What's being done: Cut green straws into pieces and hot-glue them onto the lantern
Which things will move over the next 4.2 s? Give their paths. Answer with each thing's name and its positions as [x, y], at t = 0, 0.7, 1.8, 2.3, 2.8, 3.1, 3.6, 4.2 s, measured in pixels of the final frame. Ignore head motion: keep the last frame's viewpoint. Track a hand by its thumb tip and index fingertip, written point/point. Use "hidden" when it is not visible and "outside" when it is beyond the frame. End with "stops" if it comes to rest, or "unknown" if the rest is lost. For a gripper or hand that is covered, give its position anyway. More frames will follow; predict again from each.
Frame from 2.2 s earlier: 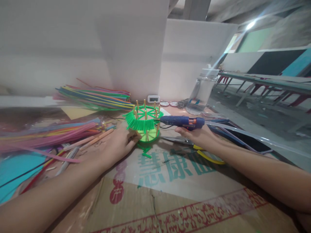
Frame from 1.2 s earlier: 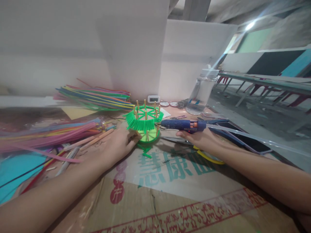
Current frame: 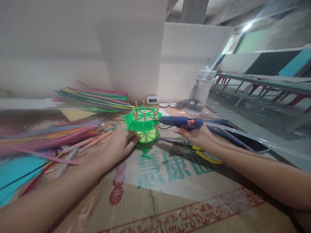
blue hot glue gun: [183, 122] [183, 127] [183, 123] [183, 127] [184, 128] [186, 128] [177, 100] [170, 106]
right hand: [171, 129]/[173, 124] [172, 133]/[172, 129] [172, 129]/[173, 126] [173, 133]/[171, 127] [172, 134]/[166, 127] [176, 134]/[177, 136] [172, 106]/[172, 108] [170, 112]/[171, 110]

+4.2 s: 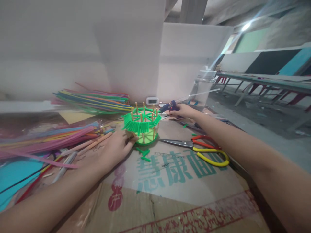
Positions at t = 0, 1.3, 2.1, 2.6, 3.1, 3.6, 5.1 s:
short green straw piece: hidden [150, 137] [158, 122] [156, 124] stops
right hand: [170, 113]/[171, 111] [154, 142]/[156, 140] [159, 125]/[162, 131] [155, 127]/[157, 133] [152, 128]/[155, 134] [155, 125]/[159, 135] [159, 130]/[151, 126]

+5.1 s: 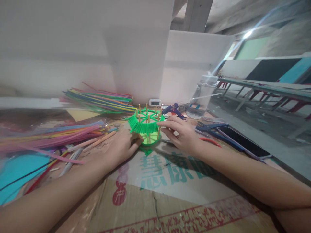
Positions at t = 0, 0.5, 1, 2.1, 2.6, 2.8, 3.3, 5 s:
blue hot glue gun: [173, 109] [173, 109] [173, 109] [173, 109] [173, 108] [173, 109] [183, 98] [187, 127]
right hand: [163, 130]/[155, 126] [167, 123]/[171, 127] [165, 125]/[156, 112] [167, 135]/[172, 137] [176, 116]/[176, 110] [170, 116]/[172, 113] [177, 107]/[175, 106] [175, 135]/[173, 128]

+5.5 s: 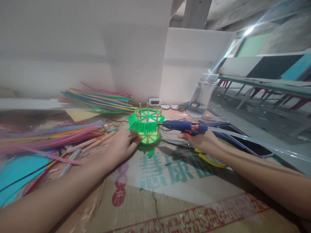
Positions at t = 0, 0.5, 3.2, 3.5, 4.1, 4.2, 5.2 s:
blue hot glue gun: hidden hidden hidden [184, 131] [186, 99] [184, 100] [172, 109]

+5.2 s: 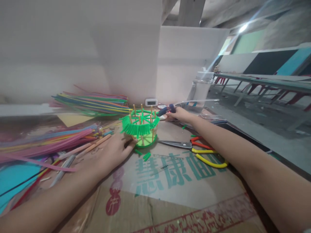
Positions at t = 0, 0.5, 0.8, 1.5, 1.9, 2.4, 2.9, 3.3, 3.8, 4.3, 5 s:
blue hot glue gun: [168, 109] [167, 110] [170, 119] [169, 124] [173, 101] [167, 107] stops
short green straw piece: hidden hidden hidden hidden hidden hidden hidden hidden [149, 147] [157, 124] [153, 126]
right hand: [167, 114]/[168, 114] [169, 117]/[172, 116] [171, 128]/[172, 130] [175, 125]/[164, 122] [177, 105]/[174, 108] [170, 111]/[169, 112] [176, 112]/[176, 112] [157, 149]/[155, 149] [152, 150]/[152, 150] [156, 128]/[158, 132] [151, 129]/[154, 137]

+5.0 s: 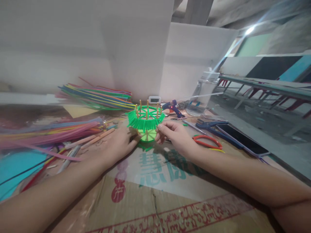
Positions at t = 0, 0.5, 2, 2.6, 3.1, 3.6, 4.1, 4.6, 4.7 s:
right hand: [157, 125]/[159, 132] [155, 125]/[158, 134] [159, 130]/[157, 117] [161, 129]/[157, 120] [165, 130]/[157, 123] [165, 131]/[156, 124] [161, 126]/[161, 134] [160, 123]/[160, 130] [159, 122]/[162, 131]

